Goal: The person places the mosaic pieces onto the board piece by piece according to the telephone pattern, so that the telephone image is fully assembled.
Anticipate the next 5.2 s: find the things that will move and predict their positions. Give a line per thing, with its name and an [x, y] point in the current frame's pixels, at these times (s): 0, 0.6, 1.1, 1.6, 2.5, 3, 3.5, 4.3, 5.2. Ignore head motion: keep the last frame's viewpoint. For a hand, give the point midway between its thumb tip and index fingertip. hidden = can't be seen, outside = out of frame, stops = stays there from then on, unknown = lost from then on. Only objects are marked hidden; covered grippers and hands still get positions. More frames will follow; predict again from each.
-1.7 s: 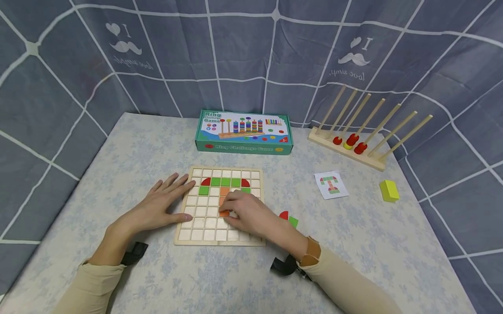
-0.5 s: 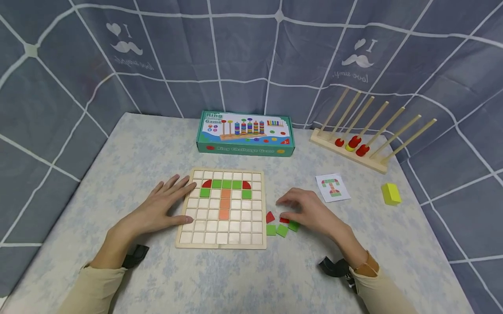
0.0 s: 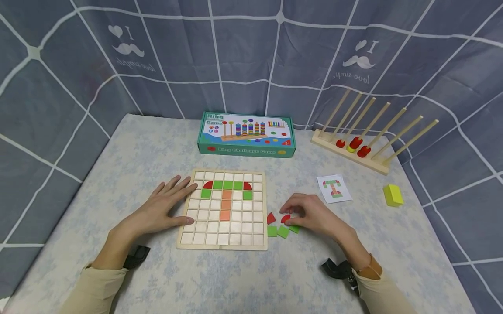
red quarter-circle tile: [285, 219] [285, 211] [247, 205] [235, 215] stops
red quarter-circle tile: [271, 218] [271, 218] [271, 218] [271, 218] [271, 218] [270, 218] [273, 217] [224, 210] [213, 217]
right hand: [280, 220] [278, 214] [244, 203] [232, 214] [262, 207] [266, 220] [267, 220] [219, 211] [209, 219]

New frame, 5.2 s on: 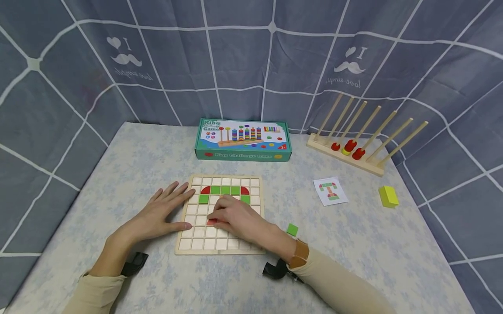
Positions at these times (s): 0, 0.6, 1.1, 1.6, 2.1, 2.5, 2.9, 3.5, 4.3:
green square tile: [292, 229] [292, 229] [293, 230] [293, 230] [282, 226] [247, 228] [235, 232] stops
right hand: [207, 223] [220, 221] [263, 225] [286, 233] [280, 229] [246, 233] [233, 235] [231, 234] [269, 230]

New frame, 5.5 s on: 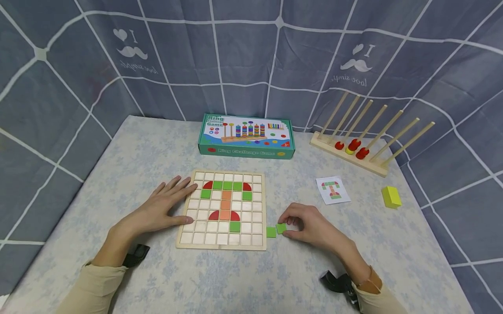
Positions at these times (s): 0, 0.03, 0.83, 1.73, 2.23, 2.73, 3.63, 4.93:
green square tile: [281, 229] [281, 228] [228, 225] stops
green square tile: [271, 232] [271, 232] [271, 232] [271, 232] [271, 232] [273, 231] [220, 226] [250, 216]
right hand: [278, 230] [278, 230] [226, 228] [240, 227] [266, 230] [270, 233] [216, 227] [245, 207]

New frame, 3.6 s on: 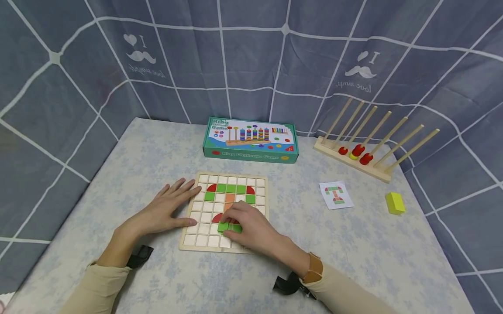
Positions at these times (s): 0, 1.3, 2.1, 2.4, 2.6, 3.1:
wooden mosaic grid board: [227, 212] [227, 212] [235, 211] [257, 205] [264, 202] [266, 204]
green square tile: [223, 228] [253, 219] stops
right hand: [219, 229] [248, 210] [272, 196] [288, 192] [296, 191] [299, 199]

